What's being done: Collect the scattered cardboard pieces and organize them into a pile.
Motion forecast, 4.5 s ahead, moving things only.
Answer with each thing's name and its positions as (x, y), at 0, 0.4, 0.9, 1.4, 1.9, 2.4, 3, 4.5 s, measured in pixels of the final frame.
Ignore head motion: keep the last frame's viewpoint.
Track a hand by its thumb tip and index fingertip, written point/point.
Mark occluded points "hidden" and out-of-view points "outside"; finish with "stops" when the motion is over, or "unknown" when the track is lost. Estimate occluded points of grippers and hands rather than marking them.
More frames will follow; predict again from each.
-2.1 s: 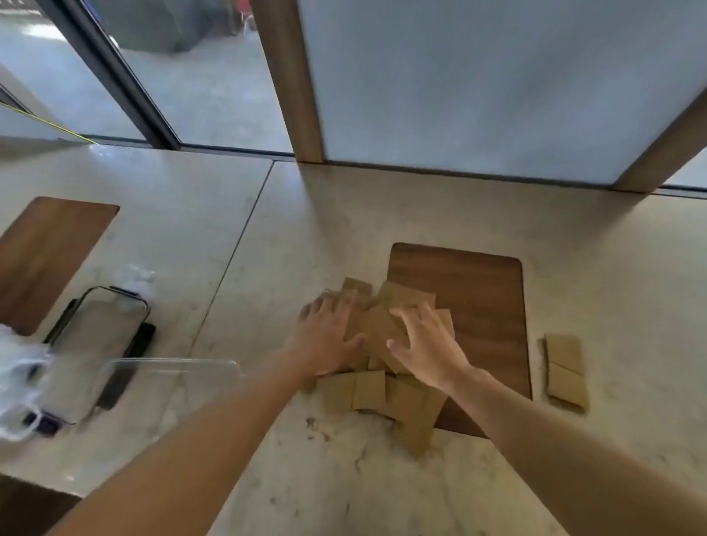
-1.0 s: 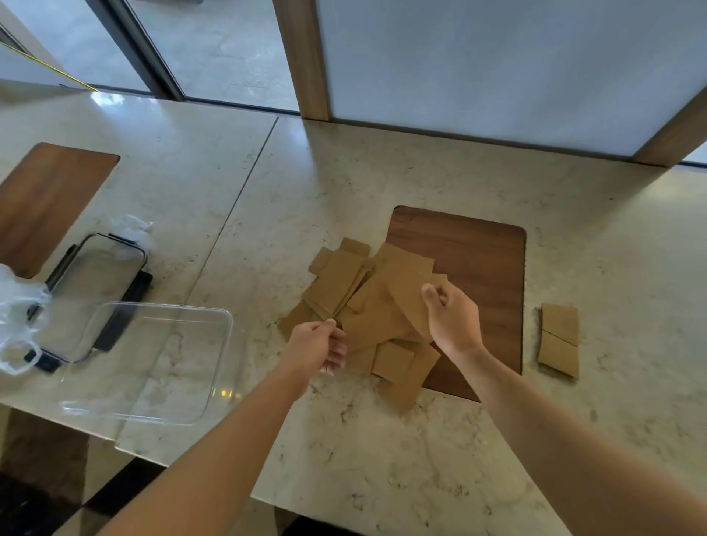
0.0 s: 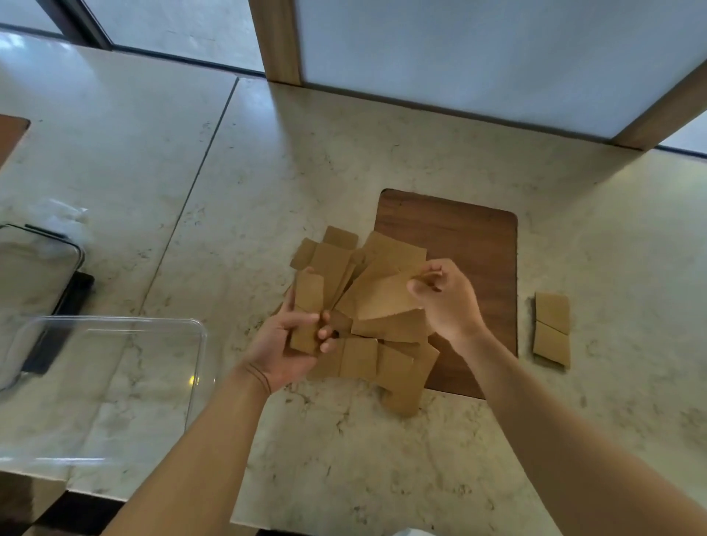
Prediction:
stack of cardboard pieces: (307, 313) (344, 323) (326, 317) (337, 323) (323, 325) (370, 332) (362, 392) (351, 380)
left hand: (322, 319)/(318, 273) (358, 317)/(365, 285) (321, 267)/(341, 266) (330, 266)/(363, 288) (315, 281)/(329, 276) (400, 305)/(387, 288) (362, 332)/(402, 373) (368, 352)/(370, 334)
right hand: (409, 282)/(415, 272) (361, 264)/(361, 261) (409, 247)/(430, 239) (371, 289)/(366, 287) (384, 326)/(411, 290) (404, 308)/(394, 316) (373, 335)/(367, 326) (433, 368)/(440, 358)

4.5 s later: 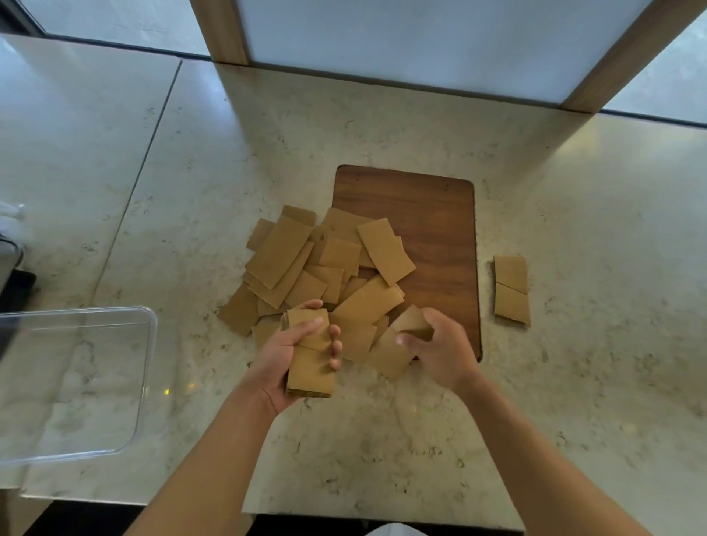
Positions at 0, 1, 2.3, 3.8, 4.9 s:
stack of cardboard pieces: (310, 353) (349, 326) (317, 314) (336, 340) (348, 331)
left hand: (326, 324)/(328, 306) (361, 305)/(351, 278) (321, 264)/(355, 283) (346, 314)/(340, 303) (338, 272)/(383, 317)
right hand: (397, 337)/(403, 327) (354, 324)/(373, 330) (303, 293)/(306, 250) (369, 276)/(365, 302) (332, 311)/(318, 248)

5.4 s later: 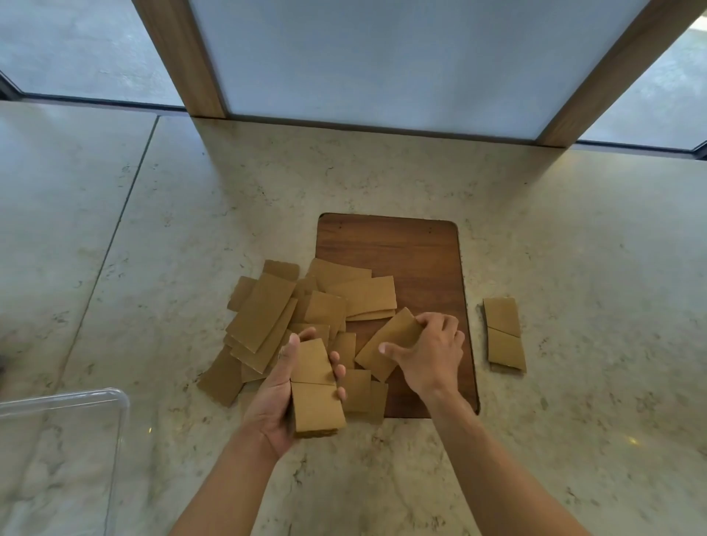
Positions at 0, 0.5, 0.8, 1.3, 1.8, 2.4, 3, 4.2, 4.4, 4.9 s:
stack of cardboard pieces: (314, 387) (318, 403) (290, 405) (304, 423) (261, 412) (288, 379) (307, 387) (331, 368) (323, 377) (312, 380)
brown cardboard piece: (389, 344) (356, 396) (321, 376) hidden hidden hidden hidden hidden hidden hidden
brown cardboard piece: (365, 295) (365, 295) (365, 295) (365, 295) (367, 294) (391, 288) hidden hidden hidden hidden
left hand: (301, 335)/(321, 331) (338, 351)/(347, 344) (312, 385)/(296, 344) (284, 363)/(323, 369) (238, 368)/(258, 361) (292, 336)/(296, 321) (316, 356)/(318, 332) (346, 345)/(330, 308) (340, 353)/(324, 314) (323, 349)/(312, 313)
right hand: (381, 342)/(417, 320) (340, 388)/(333, 337) (334, 375)/(336, 333) (287, 382)/(288, 365) (318, 318)/(345, 285) (415, 260)/(421, 258) (297, 370)/(307, 325) (376, 317)/(361, 320) (366, 316)/(355, 316) (373, 319)/(369, 311)

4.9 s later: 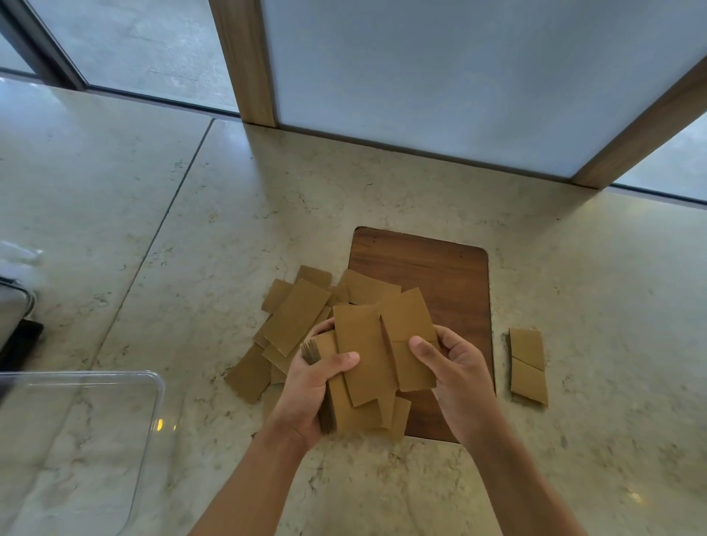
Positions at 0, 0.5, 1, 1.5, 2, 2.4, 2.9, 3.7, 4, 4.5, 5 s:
stack of cardboard pieces: (345, 387) (340, 379) (349, 379) (357, 383) (348, 367) (332, 365) (339, 359) (357, 380) (359, 375) (360, 371) (365, 358)
left hand: (359, 358)/(350, 321) (332, 330)/(347, 318) (359, 336)/(370, 324) (368, 358)/(361, 320) (330, 318)/(346, 311) (358, 324)/(349, 310) (342, 321)/(347, 304) (367, 349)/(367, 328) (373, 339)/(371, 325) (373, 352)/(366, 316) (377, 332)/(361, 303)
right hand: (410, 334)/(405, 327) (451, 325)/(442, 322) (410, 342)/(403, 335) (407, 351)/(401, 338) (451, 311)/(441, 339) (389, 342)/(383, 370) (413, 320)/(404, 342) (387, 380)/(393, 364) (394, 360)/(401, 340) (417, 334)/(423, 328) (384, 347)/(386, 337)

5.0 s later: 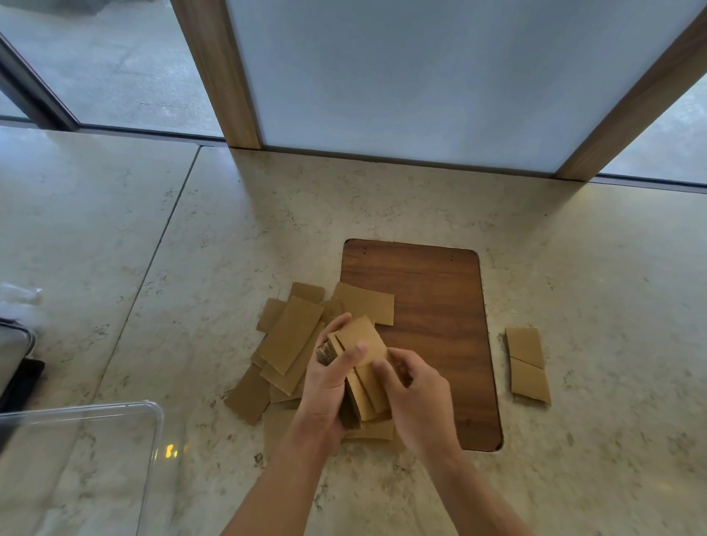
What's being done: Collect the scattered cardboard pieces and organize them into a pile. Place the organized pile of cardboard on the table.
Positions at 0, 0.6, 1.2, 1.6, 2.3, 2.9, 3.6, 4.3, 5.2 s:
stack of cardboard pieces: (359, 370) (323, 383) (294, 364) (352, 388) (380, 418) (355, 386) (369, 381) (450, 352) (451, 358)
brown cardboard piece: hidden hidden (362, 317) (376, 404) (389, 403) (395, 359) (377, 373) hidden hidden
left hand: (368, 344)/(352, 315) (320, 351)/(320, 338) (306, 339)/(292, 316) (362, 348)/(389, 344) (384, 366)/(417, 369) (359, 360)/(343, 329) (347, 355)/(359, 315) (415, 329)/(411, 301) (428, 333)/(437, 329)
right hand: (378, 357)/(380, 347) (368, 354)/(350, 359) (382, 309)/(385, 309) (375, 372)/(367, 338) (405, 338)/(407, 325) (407, 362)/(413, 354) (418, 382)/(425, 368) (460, 367)/(469, 343) (492, 346)/(474, 342)

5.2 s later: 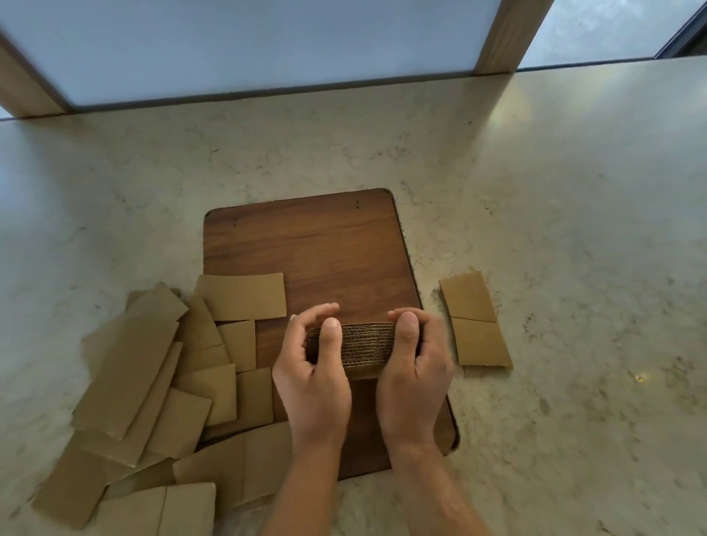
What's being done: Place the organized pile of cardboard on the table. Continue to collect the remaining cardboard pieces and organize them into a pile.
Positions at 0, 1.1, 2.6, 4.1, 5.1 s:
stack of cardboard pieces: (363, 347) (484, 296) (495, 295) (471, 334) (471, 334)
brown cardboard piece: (242, 296) (242, 296) (242, 296) (226, 436) (187, 502)
brown cardboard piece: (235, 465) (235, 465) (235, 465) (235, 465) (199, 492)
left hand: (325, 320)/(338, 310) (441, 281)/(425, 269) (474, 291)/(422, 271) (176, 523)/(164, 488) (67, 494)/(160, 430)
right hand: (415, 315)/(393, 314) (485, 317)/(495, 284) (512, 311)/(519, 294) (181, 408)/(201, 397) (227, 483)/(226, 472)

